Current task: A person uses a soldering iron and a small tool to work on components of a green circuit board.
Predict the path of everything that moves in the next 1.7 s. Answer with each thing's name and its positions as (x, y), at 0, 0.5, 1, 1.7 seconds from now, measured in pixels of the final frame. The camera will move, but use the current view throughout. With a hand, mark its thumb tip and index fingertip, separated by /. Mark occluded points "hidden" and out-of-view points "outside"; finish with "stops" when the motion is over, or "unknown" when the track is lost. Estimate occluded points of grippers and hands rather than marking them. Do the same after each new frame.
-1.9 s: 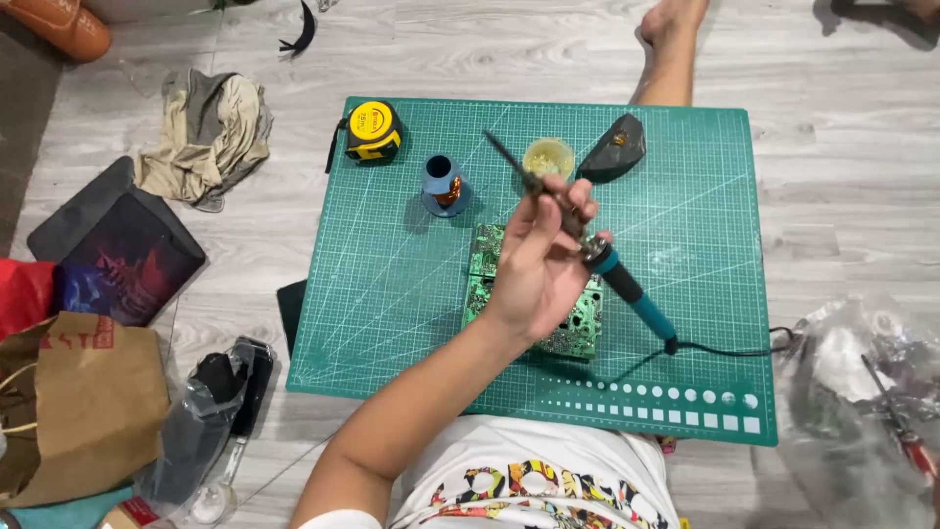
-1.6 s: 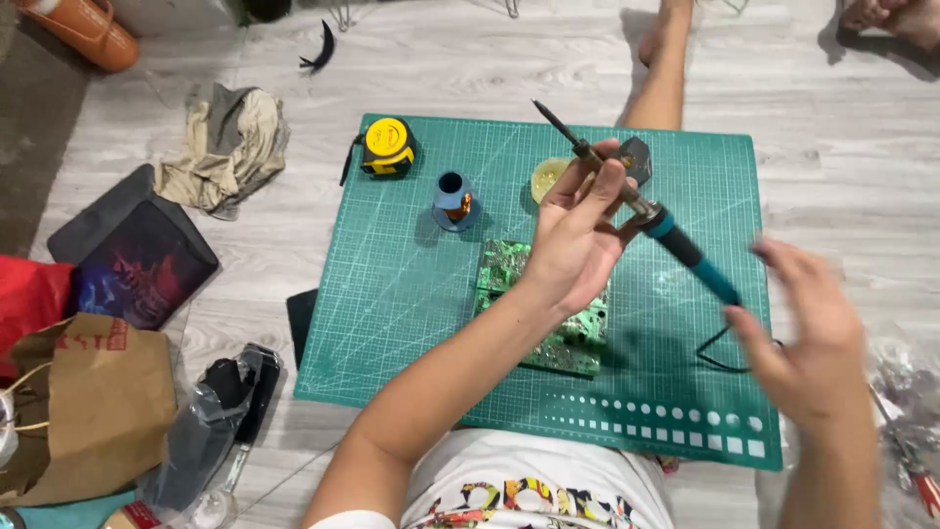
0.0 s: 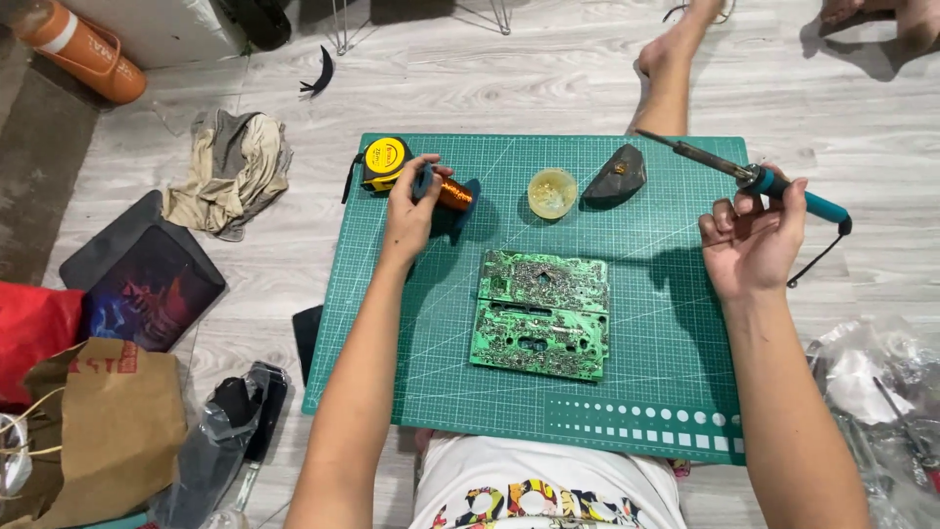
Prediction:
teal-handled soldering iron: (755, 178) (753, 201) (765, 202) (786, 191)
blue spool of copper wire: (449, 193) (429, 175) (427, 184) (409, 190)
left hand: (440, 176)/(442, 160) (419, 168)/(406, 163) (392, 171)/(419, 172) (356, 164)/(397, 172)
right hand: (807, 181)/(769, 168) (810, 184)/(768, 191) (812, 182)/(775, 192) (833, 169)/(788, 177)

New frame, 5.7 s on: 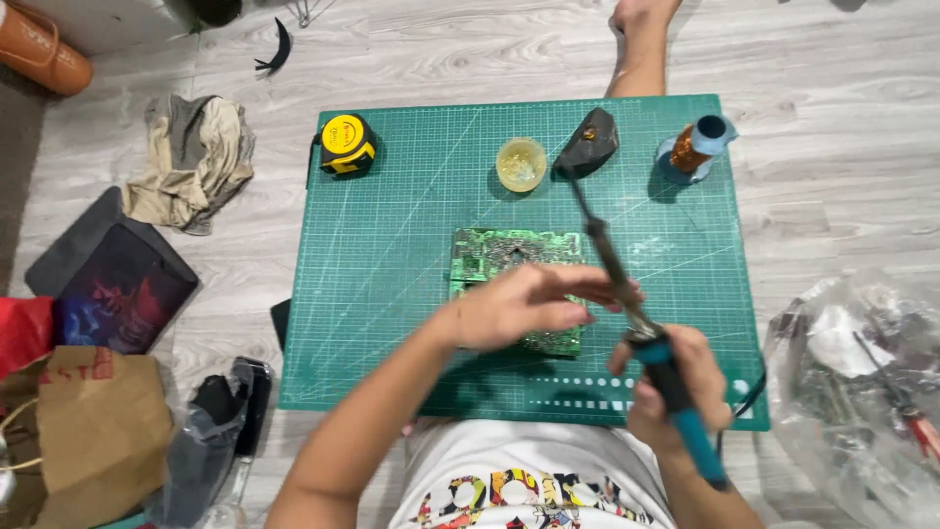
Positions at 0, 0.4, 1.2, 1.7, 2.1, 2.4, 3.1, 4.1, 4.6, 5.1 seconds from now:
teal-handled soldering iron: (646, 338) (555, 283) (477, 278) (484, 282) (484, 269) (485, 266) (497, 255) (486, 253) stops
thin piece of copper wire: hidden hidden (546, 261) (562, 257) (554, 257) (548, 260) (561, 246) (543, 251) (534, 242) (539, 248)
left hand: (577, 308)/(625, 282) (535, 236)/(562, 244) (501, 274)/(516, 255) (507, 283)/(517, 273) (511, 253)/(519, 255) (513, 251)/(522, 248) (525, 241)/(542, 235) (513, 242)/(529, 249) (520, 235)/(529, 242) (528, 247)/(523, 264)
right hand: (646, 379)/(663, 331) (559, 381)/(578, 330) (572, 274)/(557, 261) (578, 254)/(574, 248) (576, 260)/(561, 258) (567, 268)/(553, 261) (572, 253)/(567, 253) (558, 266)/(543, 263) (555, 255)/(538, 243) (551, 252)/(537, 248)

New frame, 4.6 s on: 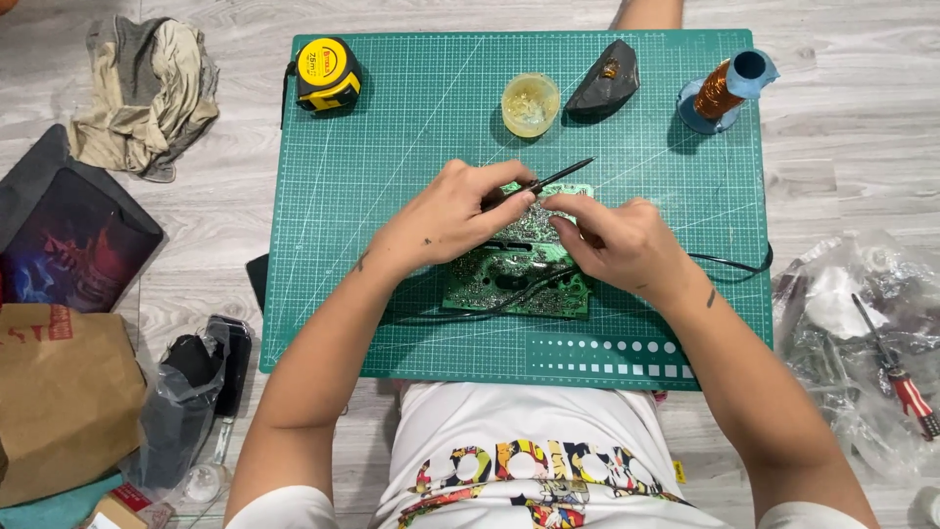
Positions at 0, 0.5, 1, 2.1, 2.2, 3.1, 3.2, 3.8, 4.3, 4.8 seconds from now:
teal-handled soldering iron: (482, 207) (486, 212) (495, 258) (501, 231) (501, 230) (503, 243) (506, 256) (509, 259) (502, 229) (503, 226)
thin piece of copper wire: (539, 198) (546, 206) (558, 242) (555, 219) (557, 219) (557, 235) (559, 241) (565, 241) (559, 220) (555, 218)
left hand: (526, 191)/(535, 199) (536, 205)/(527, 225) (550, 261)/(529, 266) (549, 216)/(543, 224) (546, 214)/(542, 226) (549, 246)/(540, 259) (549, 257)/(539, 270) (558, 251)/(537, 266) (552, 215)/(544, 223) (547, 213)/(553, 211)
right hand: (562, 214)/(544, 200) (558, 210)/(543, 207) (575, 225)/(563, 226) (566, 226)/(559, 223) (566, 225)/(559, 222) (567, 228)/(559, 225) (568, 223)/(561, 224) (576, 230)/(564, 224) (569, 229)/(561, 223) (568, 227)/(561, 222)

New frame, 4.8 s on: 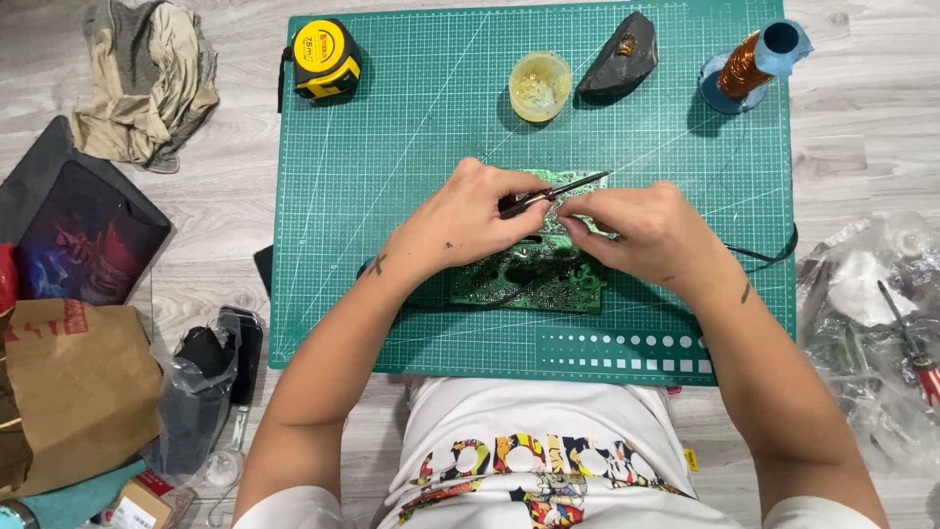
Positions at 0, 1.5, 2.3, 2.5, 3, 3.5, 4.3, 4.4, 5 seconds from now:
teal-handled soldering iron: (499, 215) (497, 206) (497, 213) (499, 217) (502, 229) (513, 252) (510, 222) (509, 220) (504, 215)
thin piece of copper wire: (555, 204) (553, 184) (557, 196) (560, 196) (561, 219) (573, 227) (569, 213) (568, 210) (562, 206)
left hand: (546, 200)/(553, 198) (542, 190)/(548, 173) (541, 199)/(542, 211) (539, 208)/(544, 217) (545, 229)/(552, 242) (556, 248)/(550, 266) (548, 209)/(565, 205) (548, 205)/(564, 202) (546, 198)/(559, 208)
right hand: (569, 213)/(561, 208) (573, 189)/(559, 188) (570, 196)/(564, 201) (571, 198)/(567, 199) (572, 209)/(564, 209) (584, 204)/(578, 205) (576, 218)/(571, 214) (578, 217)/(570, 212) (573, 214)/(564, 207)

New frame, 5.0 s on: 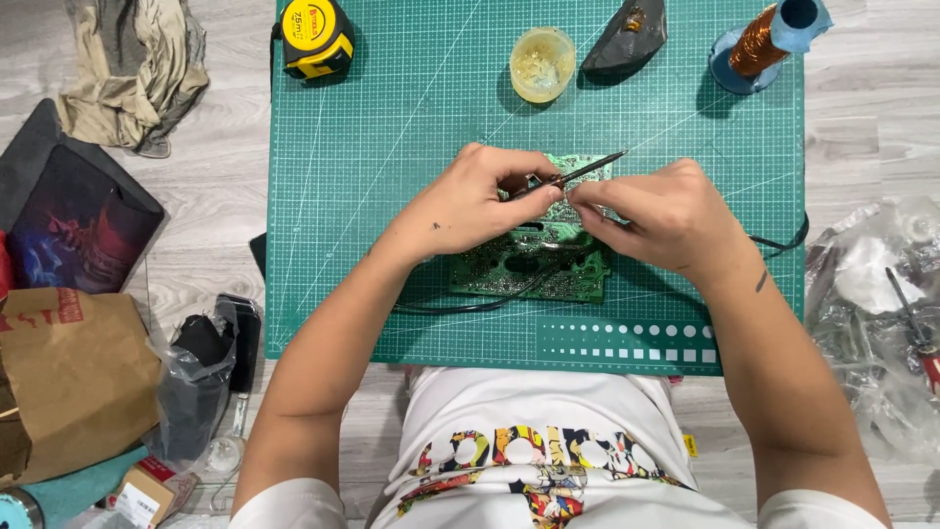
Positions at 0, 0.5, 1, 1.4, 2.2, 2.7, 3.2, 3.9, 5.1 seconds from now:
teal-handled soldering iron: (504, 201) (506, 203) (508, 226) (515, 242) (522, 234) (521, 218) stops
thin piece of copper wire: (566, 191) (565, 191) (567, 217) (577, 229) (582, 217) (582, 200) (583, 193) (582, 186) (577, 186)
left hand: (548, 183)/(562, 194) (545, 193)/(561, 202) (557, 226)/(560, 241) (565, 246)/(556, 261) (576, 224)/(567, 232) (570, 211)/(570, 190) (576, 203)/(570, 181) (572, 197)/(571, 177) (561, 193)/(569, 181)
right hand: (577, 200)/(567, 192) (571, 194)/(564, 195) (573, 213)/(570, 212) (591, 208)/(578, 214) (598, 209)/(584, 207) (602, 213)/(594, 201) (605, 207)/(611, 205) (596, 196)/(600, 199) (585, 194)/(588, 198)

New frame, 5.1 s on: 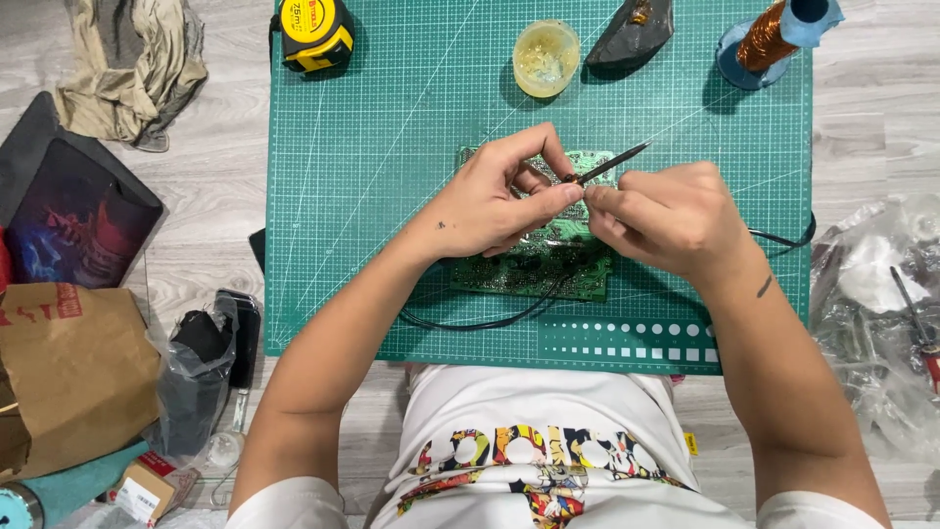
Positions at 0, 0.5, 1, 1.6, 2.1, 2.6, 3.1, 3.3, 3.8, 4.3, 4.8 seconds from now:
teal-handled soldering iron: (526, 210) (518, 217) (524, 226) (525, 237) (528, 258) (532, 237) (527, 212) (524, 208) (518, 216) (516, 224) (520, 234)
thin piece of copper wire: (580, 185) (582, 201) (582, 217) (584, 227) (597, 229) (598, 224) (594, 201) (586, 192) (579, 183) stops
left hand: (565, 192)/(572, 180) (562, 202)/(560, 206) (562, 220)/(558, 223) (577, 235)/(566, 234) (590, 268)/(574, 263) (596, 238)/(576, 229) (581, 208)/(564, 199) (572, 197)/(565, 186) (565, 191)/(571, 171) (562, 190)/(564, 189) (565, 191)/(569, 203)
right hand: (589, 193)/(592, 197) (588, 197)/(594, 208) (592, 207)/(591, 214) (591, 213)/(587, 217) (615, 215)/(609, 216) (616, 224)/(613, 213) (623, 227)/(611, 213) (617, 211)/(607, 202) (606, 184)/(599, 187) (602, 179)/(584, 173) (608, 177)/(587, 177)

